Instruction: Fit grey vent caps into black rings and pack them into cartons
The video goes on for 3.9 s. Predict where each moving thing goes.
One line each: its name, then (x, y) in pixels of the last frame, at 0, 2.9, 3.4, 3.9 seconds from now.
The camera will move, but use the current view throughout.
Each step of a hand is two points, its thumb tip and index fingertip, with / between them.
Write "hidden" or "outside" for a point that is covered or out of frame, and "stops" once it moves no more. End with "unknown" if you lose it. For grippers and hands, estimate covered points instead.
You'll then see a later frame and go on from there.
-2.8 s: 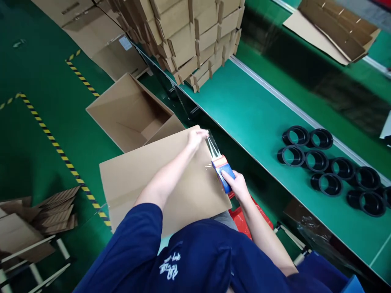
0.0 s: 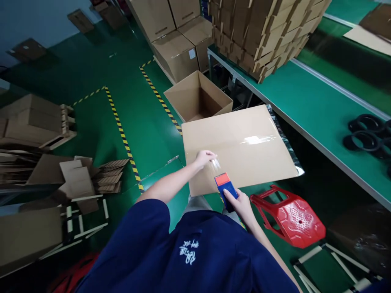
taped cardboard carton: (239, 149) (239, 149) (241, 142) (227, 148)
orange and blue tape dispenser: (226, 190) hidden hidden (319, 119)
left hand: (218, 156)/(213, 158) (158, 167)/(158, 166) (195, 198)/(198, 200) (193, 189)/(194, 193)

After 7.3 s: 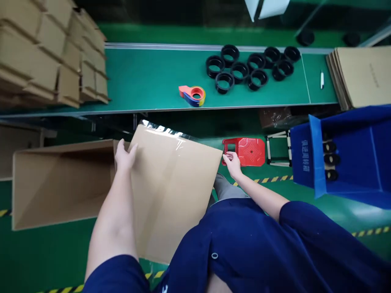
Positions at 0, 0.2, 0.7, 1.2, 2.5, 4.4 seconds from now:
taped cardboard carton: (170, 191) (168, 182) (172, 171) (166, 173) (173, 172) (182, 200)
left hand: (139, 147)/(130, 142) (147, 131)/(143, 129) (149, 125)/(142, 127) (149, 126)/(150, 127) (131, 118)/(131, 119) outside
right hand: (222, 154)/(223, 153) (217, 151)/(218, 149) (216, 149)/(218, 153) (209, 145)/(207, 148) (158, 126)/(159, 131) (198, 196)/(210, 180)

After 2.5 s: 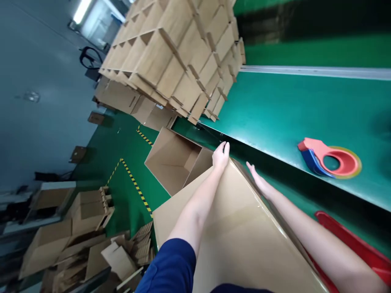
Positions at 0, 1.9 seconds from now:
taped cardboard carton: (232, 232) (222, 256)
left hand: (228, 144)/(227, 142) (121, 267)/(120, 267)
right hand: (248, 166)/(244, 163) outside

